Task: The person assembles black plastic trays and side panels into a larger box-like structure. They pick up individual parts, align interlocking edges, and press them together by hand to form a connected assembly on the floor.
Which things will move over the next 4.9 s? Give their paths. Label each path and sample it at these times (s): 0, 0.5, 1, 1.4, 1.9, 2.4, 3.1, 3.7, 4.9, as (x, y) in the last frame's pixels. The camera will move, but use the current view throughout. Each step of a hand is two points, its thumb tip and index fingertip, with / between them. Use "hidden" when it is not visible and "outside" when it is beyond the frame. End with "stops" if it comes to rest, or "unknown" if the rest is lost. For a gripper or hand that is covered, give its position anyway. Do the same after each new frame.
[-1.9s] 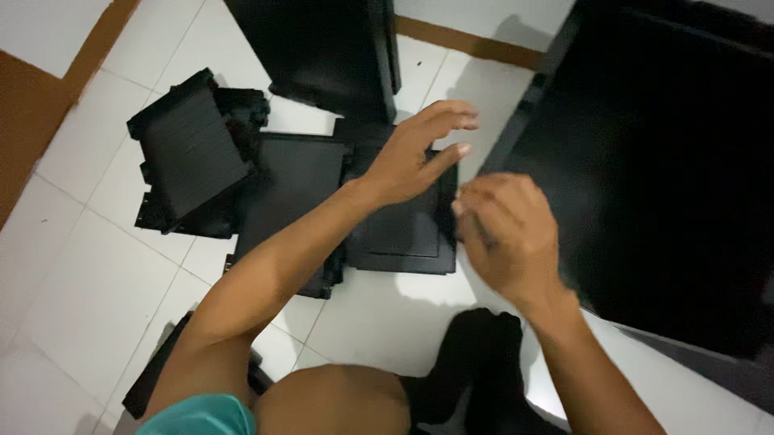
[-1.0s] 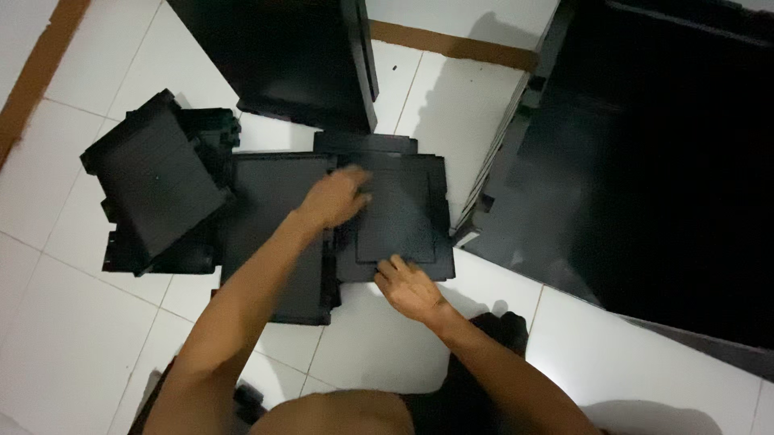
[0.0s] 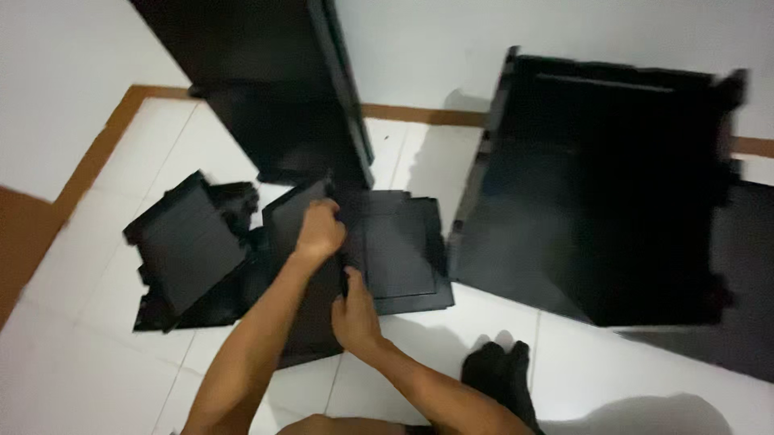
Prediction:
black plastic divider panel with edge tabs: (305, 266) (352, 116) outside (755, 46) outside outside (747, 122) (759, 122) (694, 135)
left hand: (334, 219)/(336, 204) (414, 29)/outside outside outside (680, 23)/outside (629, 109)/(626, 82) (521, 157)/(505, 149) (511, 178)/(514, 170) (752, 264)/(739, 194)
right hand: (341, 295)/(349, 267) (422, 164)/(429, 130) outside (673, 161)/(674, 144) (665, 160)/(700, 129) outside (710, 131)/(718, 109) (703, 139)/(704, 117) outside

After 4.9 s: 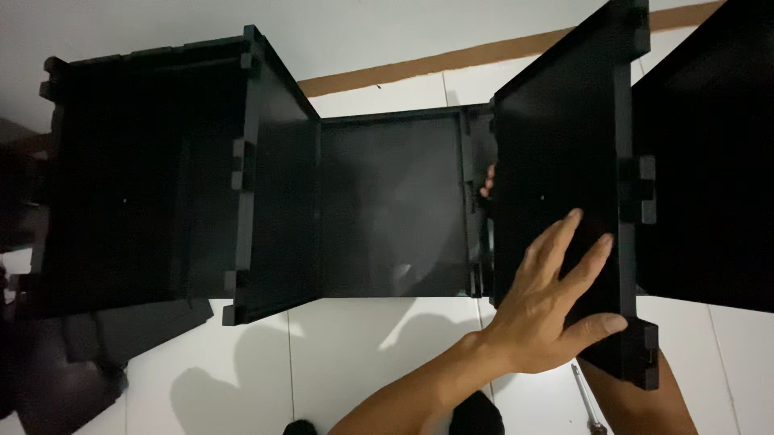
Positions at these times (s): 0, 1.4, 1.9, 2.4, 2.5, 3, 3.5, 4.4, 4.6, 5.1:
black plastic divider panel with edge tabs: (562, 193) (534, 185) (517, 152) (499, 156) (475, 157) (493, 156) (458, 153) (451, 155) (450, 154) (466, 151)
partly assembled black plastic cabinet frame: (387, 203) (387, 203) (387, 203) (381, 214) (370, 212) (376, 200) (346, 195) (333, 194) (330, 193) (341, 187)
left hand: (616, 327)/(604, 247) (581, 317)/(562, 255) (545, 266)/(540, 238) (527, 270)/(518, 251) (493, 278)/(494, 254) (510, 260)/(504, 245) (492, 265)/(486, 268) (487, 271)/(483, 259) (484, 273)/(480, 261) (492, 267)/(490, 259)
right hand: (657, 164)/(635, 164) (528, 165)/(519, 163) (524, 245)/(520, 209) (507, 284)/(519, 232) (508, 284)/(521, 228) (486, 270)/(509, 231) (479, 280)/(485, 265) (480, 283)/(487, 277) (481, 284)/(488, 276) (497, 285)/(492, 269)

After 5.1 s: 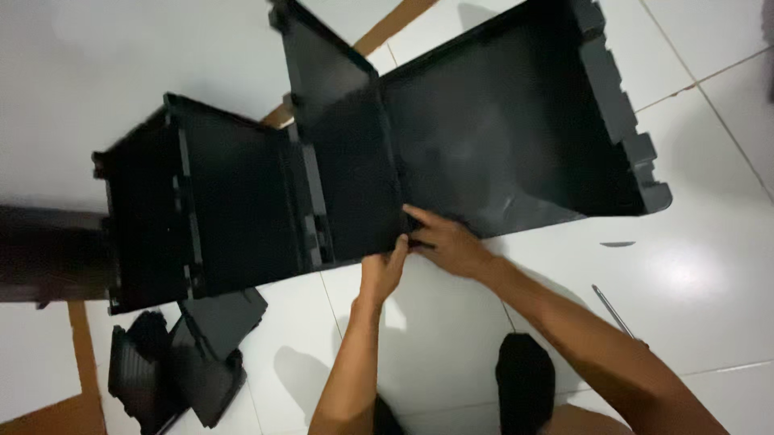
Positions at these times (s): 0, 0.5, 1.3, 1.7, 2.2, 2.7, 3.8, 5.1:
black plastic divider panel with edge tabs: (341, 145) (342, 142) (346, 147) (352, 150) (354, 155) (346, 159) (344, 169) (331, 163)
left hand: (402, 237)/(404, 229) (401, 239)/(403, 237) (411, 243)/(408, 233) (413, 249)/(413, 246) (415, 256)/(414, 266) (415, 253)/(411, 244) (371, 210)/(365, 203) (440, 211)/(405, 183)
right hand: (413, 251)/(408, 237) (423, 245)/(407, 237) (410, 255)/(410, 233) (413, 258)/(416, 246) (415, 260)/(417, 248) (414, 259)/(411, 241) (382, 174)/(387, 171) (372, 165)/(378, 152)

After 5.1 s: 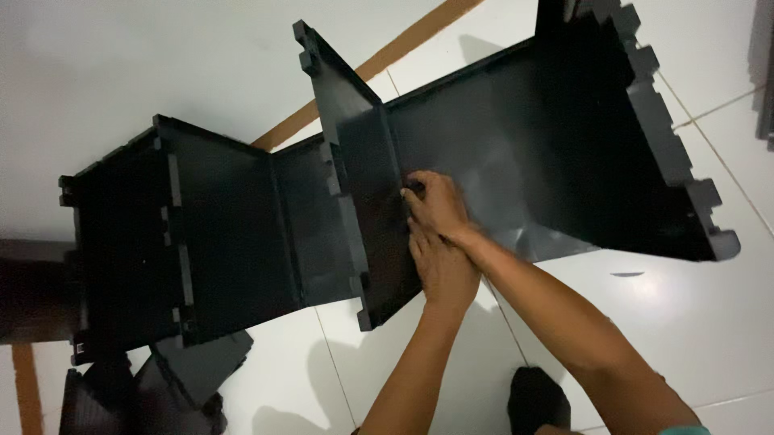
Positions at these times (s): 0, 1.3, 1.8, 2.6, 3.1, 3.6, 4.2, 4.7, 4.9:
black plastic divider panel with edge tabs: (360, 184) (373, 186) (375, 214) (379, 199) (381, 188) (380, 173) (378, 144) (382, 131) (381, 132)
partly assembled black plastic cabinet frame: (314, 224) (321, 197) (334, 171) stops
left hand: (476, 242)/(440, 210) (459, 241)/(434, 211) (456, 233)/(432, 207) (460, 238)/(432, 208) (470, 238)/(432, 209) (471, 240)/(430, 207) (478, 240)/(434, 199) (439, 268)/(408, 254) (433, 240)/(422, 234)
right hand: (404, 189)/(410, 174) (415, 134)/(425, 113) (406, 130)/(411, 116) (407, 132)/(413, 108) (408, 161)/(427, 122) (410, 169)/(429, 133) (414, 177)/(431, 142) (420, 187)/(425, 163) (421, 188)/(423, 164)

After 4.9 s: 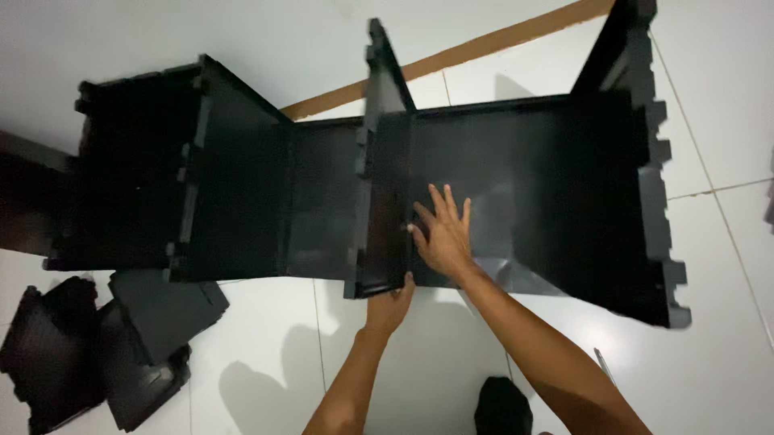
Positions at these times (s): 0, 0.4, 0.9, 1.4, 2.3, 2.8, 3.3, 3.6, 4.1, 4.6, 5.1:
black plastic divider panel with edge tabs: (383, 169) (396, 170) (400, 158) (383, 156) (146, 343) stops
flat black plastic panel with a slot: (167, 311) (167, 311) (167, 311) (167, 311) (167, 311) (167, 311) (167, 311) (167, 311) (71, 379) outside (22, 326)
left hand: (414, 278)/(405, 269) (418, 274)/(409, 272) (412, 281)/(405, 267) (412, 281)/(409, 274) (404, 292)/(402, 267) (262, 367)/(267, 347) (212, 364)/(211, 355) (209, 367)/(208, 358) (181, 382)/(178, 374) (50, 427)/outside outside
right hand: (411, 227)/(418, 204) (416, 253)/(417, 228) (412, 260)/(410, 226) (410, 268)/(409, 232) (376, 325)/(388, 326) (250, 405)/(245, 396) (216, 401)/(219, 392) (216, 363)/(216, 353) (214, 367)/(215, 367) (94, 413)/(102, 397) outside/(14, 305)

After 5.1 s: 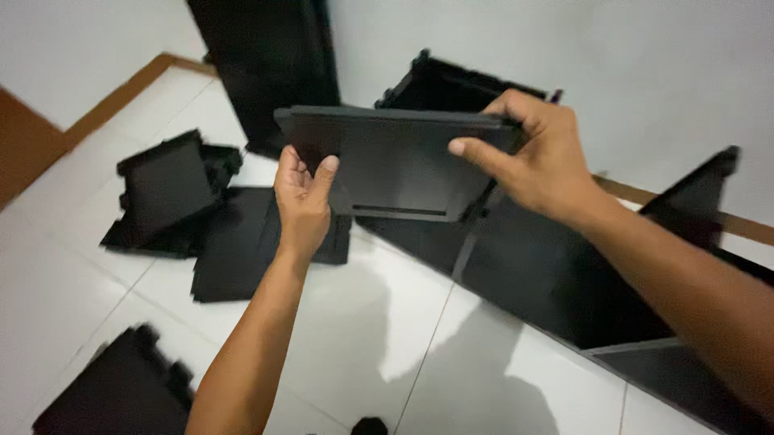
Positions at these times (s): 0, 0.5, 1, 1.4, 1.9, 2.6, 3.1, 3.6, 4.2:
partly assembled black plastic cabinet frame: (544, 260) (544, 260) (523, 226) (530, 226) (562, 242) (599, 228) stops
flat black plastic panel with a slot: (393, 163) (529, 72) (611, 86) (626, 123) (640, 154) (577, 147) (604, 172) (608, 226) (629, 237)
left hand: (333, 160)/(322, 153) (482, 48)/(464, 28) (466, 155)/(453, 139) (469, 175)/(461, 160) (521, 145)/(518, 107) (584, 205)/(595, 140) (540, 165)/(546, 151) (547, 164)/(552, 163) (566, 151)/(575, 135)
right hand: (457, 145)/(476, 138) (584, 126)/(603, 129) (641, 125)/(670, 145) (651, 147)/(672, 140) (668, 168)/(682, 157) (591, 133)/(582, 131) (587, 197)/(588, 154) (605, 174)/(591, 157) (566, 169)/(579, 144)

